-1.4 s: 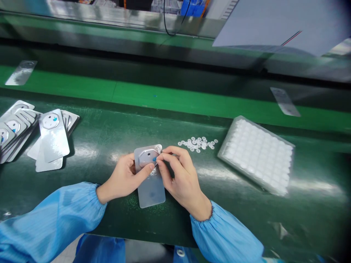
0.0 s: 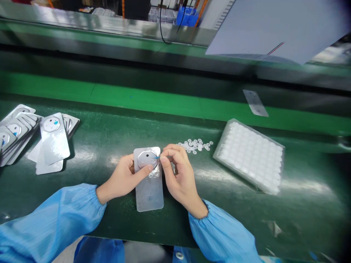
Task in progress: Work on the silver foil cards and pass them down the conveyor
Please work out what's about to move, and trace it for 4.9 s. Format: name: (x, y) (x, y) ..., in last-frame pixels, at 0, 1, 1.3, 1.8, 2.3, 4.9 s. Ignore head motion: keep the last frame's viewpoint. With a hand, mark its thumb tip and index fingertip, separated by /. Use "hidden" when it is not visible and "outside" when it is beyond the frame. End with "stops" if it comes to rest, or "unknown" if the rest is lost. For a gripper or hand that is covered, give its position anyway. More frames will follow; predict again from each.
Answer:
silver foil card: (149, 179) (140, 171) (142, 170) (146, 172) (150, 171) hidden
left hand: (158, 167)/(155, 163) (144, 151)/(137, 143) (140, 153)/(135, 141) (144, 157)/(139, 135) (141, 156)/(145, 153) unknown
right hand: (164, 158)/(160, 159) (151, 167)/(148, 169) (154, 165)/(151, 167) (155, 160)/(152, 162) (159, 162)/(154, 163) unknown

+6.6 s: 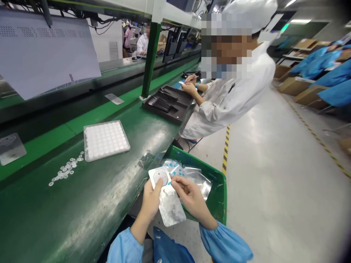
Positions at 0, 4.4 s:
silver foil card: (167, 197) outside
silver foil card: (114, 99) (47, 130)
left hand: (165, 177)/(167, 176) outside
right hand: (172, 181)/(171, 185) (62, 132)/(63, 132)

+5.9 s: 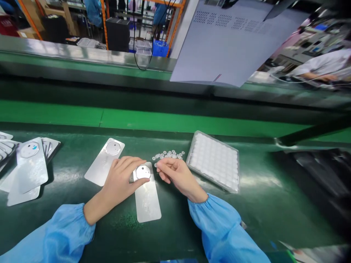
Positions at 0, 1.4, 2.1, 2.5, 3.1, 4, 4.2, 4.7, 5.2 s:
silver foil card: (146, 192) (147, 188) (147, 188) (147, 188) (148, 187) (146, 185) (146, 185) (151, 179) (139, 184)
small white ring: hidden (149, 178) (151, 181) (150, 180) (155, 175) (154, 176) (154, 177) (156, 174) hidden
left hand: (147, 178)/(146, 163) (146, 178)/(154, 175) (148, 182)/(156, 179) (151, 185)/(152, 171) (152, 186)/(148, 164) (152, 186)/(152, 167) (153, 187)/(153, 167) (156, 185)/(151, 164) (145, 170)/(142, 162)
right hand: (157, 162)/(156, 172) (153, 174)/(150, 185) (150, 182)/(152, 188) (150, 178)/(151, 185) (155, 174)/(156, 182) (155, 175)/(156, 183) (155, 176)/(156, 183) (155, 175)/(157, 175) (147, 194)/(157, 202)

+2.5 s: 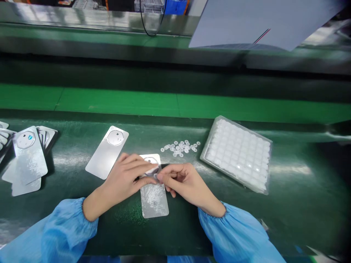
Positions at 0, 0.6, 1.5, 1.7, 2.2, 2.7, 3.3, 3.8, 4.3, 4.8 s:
silver foil card: (107, 152) (107, 152) (107, 152) (107, 152) (107, 152) (107, 152) (108, 151) (123, 166) (149, 140) (137, 182)
silver foil card: (153, 186) (153, 187) (151, 187) (151, 187) (158, 186) (142, 191) (140, 110) stops
small white ring: (156, 176) (162, 171) (161, 172) (161, 173) (163, 170) hidden hidden hidden hidden hidden
left hand: (157, 181)/(158, 166) (158, 183)/(154, 158) (158, 183)/(159, 161) (159, 184)/(160, 161) (163, 184)/(158, 158) (150, 166)/(147, 155) (117, 149)/(106, 135) (131, 152)/(120, 131) (159, 130)/(138, 103) (145, 170)/(149, 166)
right hand: (157, 176)/(157, 182) (163, 172)/(163, 179) (162, 172)/(163, 180) (162, 172)/(163, 180) (163, 174)/(164, 171) (152, 194)/(163, 200) (132, 175)/(129, 173) outside/(142, 233) outside/(153, 262) (170, 176)/(156, 165)

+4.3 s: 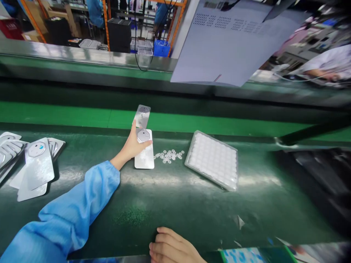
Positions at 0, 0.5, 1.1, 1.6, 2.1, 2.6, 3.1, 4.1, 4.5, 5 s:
silver foil card: (144, 149) (134, 182) (137, 182) (137, 182) (137, 181) (138, 181) (138, 176) (109, 126) stops
silver foil card: (39, 163) (39, 163) (39, 163) (39, 163) (39, 163) (39, 163) (39, 163) (38, 168) (67, 153) (132, 187)
small white ring: hidden hidden (151, 178) (148, 176) (146, 172) (146, 172) (145, 172) hidden hidden hidden
left hand: (152, 141)/(135, 120) (141, 173)/(144, 170) (149, 179)/(153, 176) (148, 178)/(149, 174) (145, 179)/(142, 162) (146, 182)/(142, 162) (147, 178)/(138, 159) (48, 168)/(11, 159) (75, 165)/(46, 143) (138, 171)/(140, 169)
right hand: (154, 262)/(148, 260) (161, 175)/(149, 168) (151, 176)/(153, 169) (147, 177)/(146, 181) (146, 174)/(149, 180) (146, 173)/(149, 181) (145, 174)/(152, 174) (133, 140)/(130, 146) (111, 174)/(113, 172) (131, 184)/(138, 191)

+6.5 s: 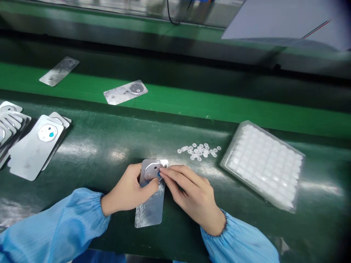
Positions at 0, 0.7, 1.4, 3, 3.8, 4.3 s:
left hand: (160, 180)/(158, 184) (159, 174)/(157, 178) (162, 172)/(160, 163) (157, 180)/(151, 144) (166, 182)/(170, 185) (166, 187)/(173, 185)
right hand: (167, 176)/(158, 171) (165, 177)/(161, 176) outside (198, 214)/(189, 216) (169, 184)/(166, 195) (168, 186)/(167, 194)

